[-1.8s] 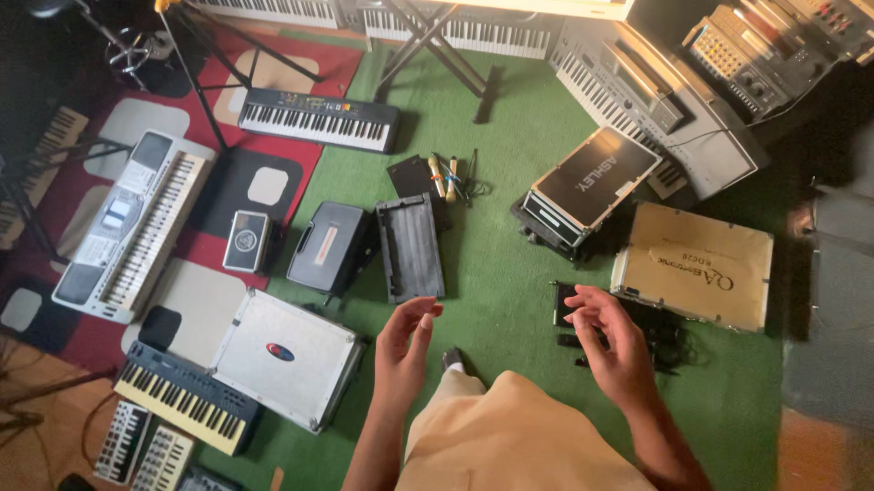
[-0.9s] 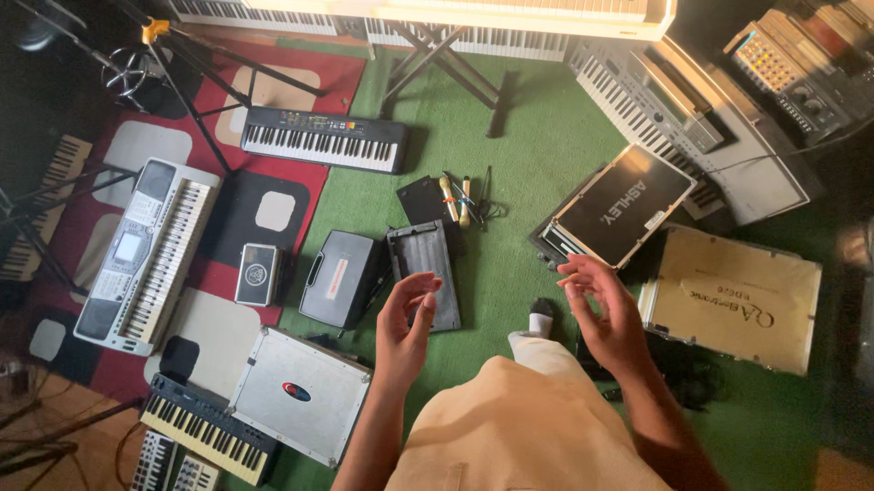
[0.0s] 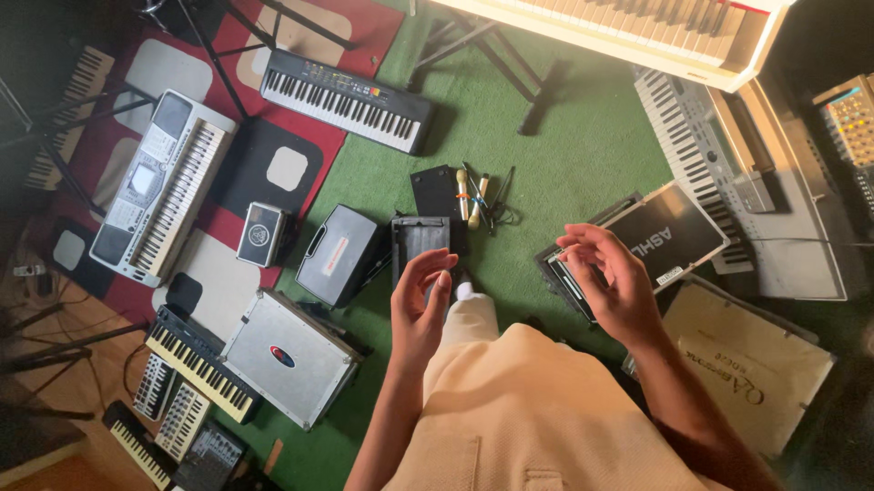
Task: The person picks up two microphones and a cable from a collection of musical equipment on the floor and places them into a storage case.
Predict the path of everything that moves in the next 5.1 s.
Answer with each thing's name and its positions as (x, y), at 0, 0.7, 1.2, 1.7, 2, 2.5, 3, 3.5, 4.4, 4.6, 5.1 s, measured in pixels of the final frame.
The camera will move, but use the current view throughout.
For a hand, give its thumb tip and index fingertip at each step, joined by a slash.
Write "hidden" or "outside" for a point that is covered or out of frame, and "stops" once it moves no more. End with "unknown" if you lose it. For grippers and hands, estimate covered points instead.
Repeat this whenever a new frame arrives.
left hand: (446, 273)/(445, 251) (377, 163)/(377, 143) (382, 152)/(380, 132) (403, 139)/(397, 122) (415, 142)/(413, 132) (447, 181)/(446, 177) (460, 192)/(459, 188) (466, 204)/(463, 201) (464, 206)/(457, 200) (467, 204)/(459, 195) (456, 203)/(436, 185)
right hand: (572, 257)/(570, 231) (492, 172)/(493, 148) (494, 136)/(491, 114) (484, 124)/(481, 106) (467, 137)/(466, 118) (467, 185)/(468, 175) (470, 203)/(470, 192) (467, 212)/(468, 204) (464, 210)/(468, 205) (467, 208)/(469, 199) (460, 204)/(460, 190)

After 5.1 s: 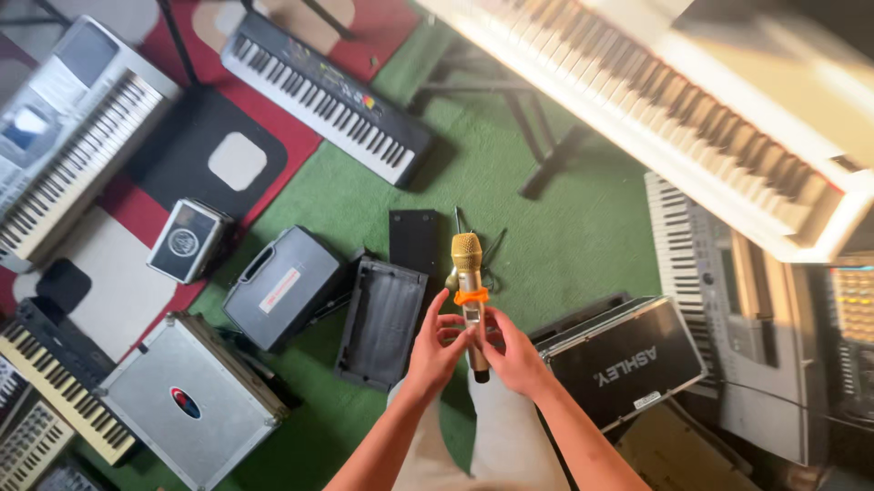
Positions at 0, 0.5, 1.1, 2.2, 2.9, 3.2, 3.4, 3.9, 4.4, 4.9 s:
gold microphone with orange ring: (471, 299) (517, 352) (598, 401) (650, 474) outside outside outside outside outside outside
left hand: (471, 334)/(446, 294) (507, 421)/(489, 337) (600, 480)/(578, 381) outside/(605, 455) outside outside outside outside outside outside
right hand: (477, 337)/(477, 311) (522, 413)/(532, 347) (590, 462)/(625, 357) outside/(685, 424) outside outside outside outside outside outside

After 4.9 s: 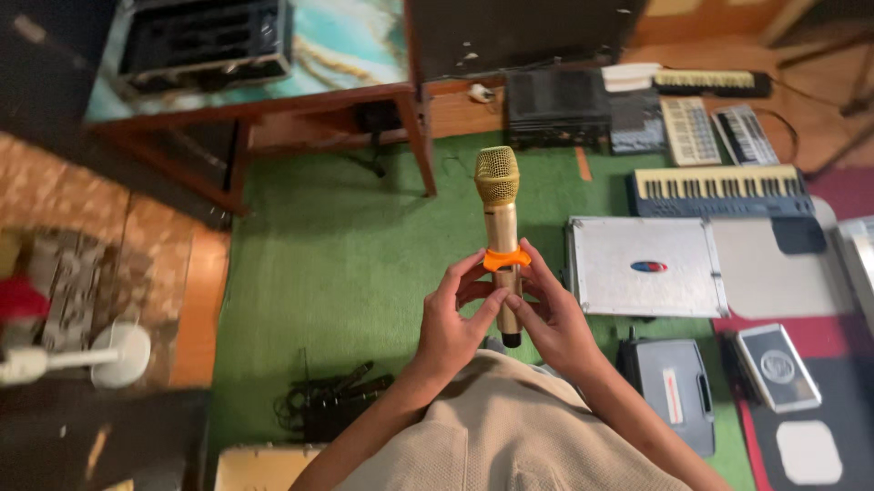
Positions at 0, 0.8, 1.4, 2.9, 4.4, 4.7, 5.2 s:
gold microphone with orange ring: (504, 252) (346, 228) (241, 216) (187, 77) (101, 23) (125, 13) outside
left hand: (503, 294)/(485, 250) (355, 258)/(327, 232) (248, 243)/(228, 222) (200, 90)/(182, 86) (100, 42)/(92, 27) (120, 31)/(115, 18) (138, 9)/outside
right hand: (511, 302)/(526, 242) (372, 267)/(367, 209) (259, 256)/(257, 207) (205, 102)/(195, 66) (112, 34)/(114, 24) outside outside

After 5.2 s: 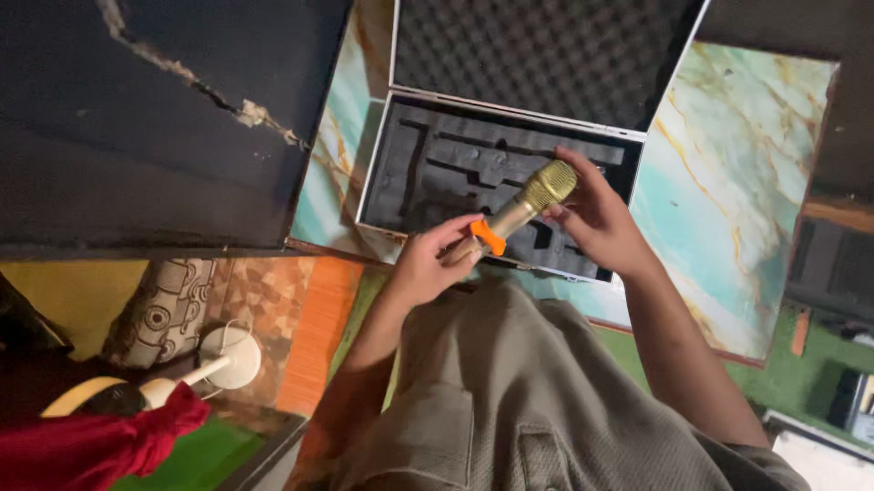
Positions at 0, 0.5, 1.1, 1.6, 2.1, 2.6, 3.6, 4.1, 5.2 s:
gold microphone with orange ring: (500, 226) (523, 190) (518, 164) (502, 155) (501, 157) (501, 159) (504, 158) (502, 154) (511, 148)
left hand: (476, 255)/(478, 214) (484, 196)/(508, 161) (461, 158)/(470, 131) (457, 148)/(463, 125) (458, 153)/(466, 131) (458, 153)/(459, 143) (453, 150)/(457, 134) (457, 156)/(460, 130) (497, 182)/(490, 124)
right hand: (553, 209)/(556, 150) (580, 186)/(594, 158) (574, 178)/(593, 159) (544, 170)/(559, 151) (542, 174)/(557, 155) (541, 174)/(559, 152) (543, 174)/(556, 153) (549, 177)/(562, 148) (640, 210)/(675, 162)

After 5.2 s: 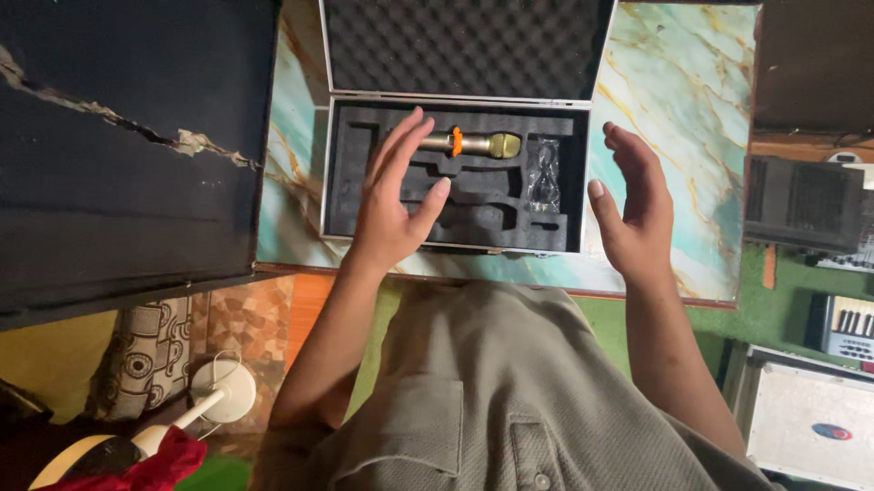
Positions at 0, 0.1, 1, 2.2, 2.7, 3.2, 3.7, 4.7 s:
left hand: (444, 180)/(426, 123) (448, 179)/(430, 121) (405, 168)/(423, 117) (761, 462)/(799, 434) outside outside outside outside
right hand: (590, 185)/(615, 132) (600, 183)/(627, 127) (608, 284)/(661, 247) outside outside outside outside outside

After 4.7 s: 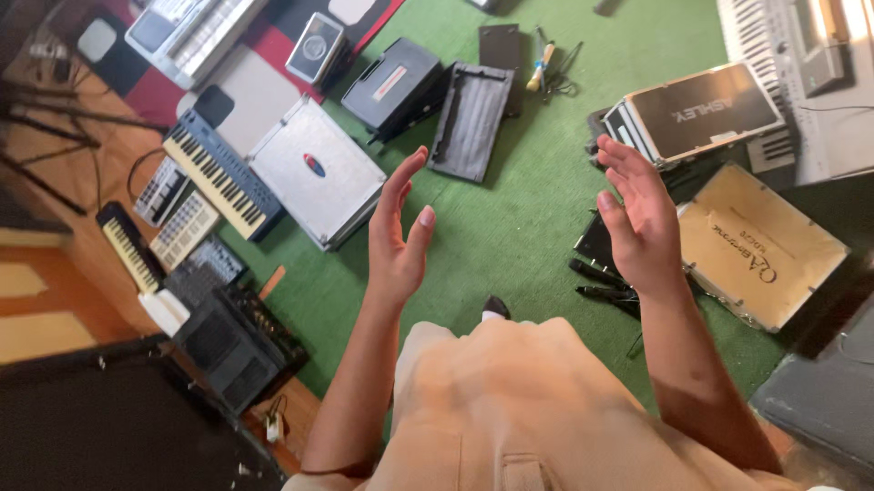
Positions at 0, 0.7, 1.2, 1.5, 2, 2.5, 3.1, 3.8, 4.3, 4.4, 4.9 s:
left hand: (431, 213)/(416, 158) (499, 62)/(499, 13) outside outside outside outside outside outside outside outside outside
right hand: (601, 197)/(610, 147) (656, 122)/(699, 82) (649, 74)/(718, 36) (690, 28)/outside outside outside outside outside outside outside outside

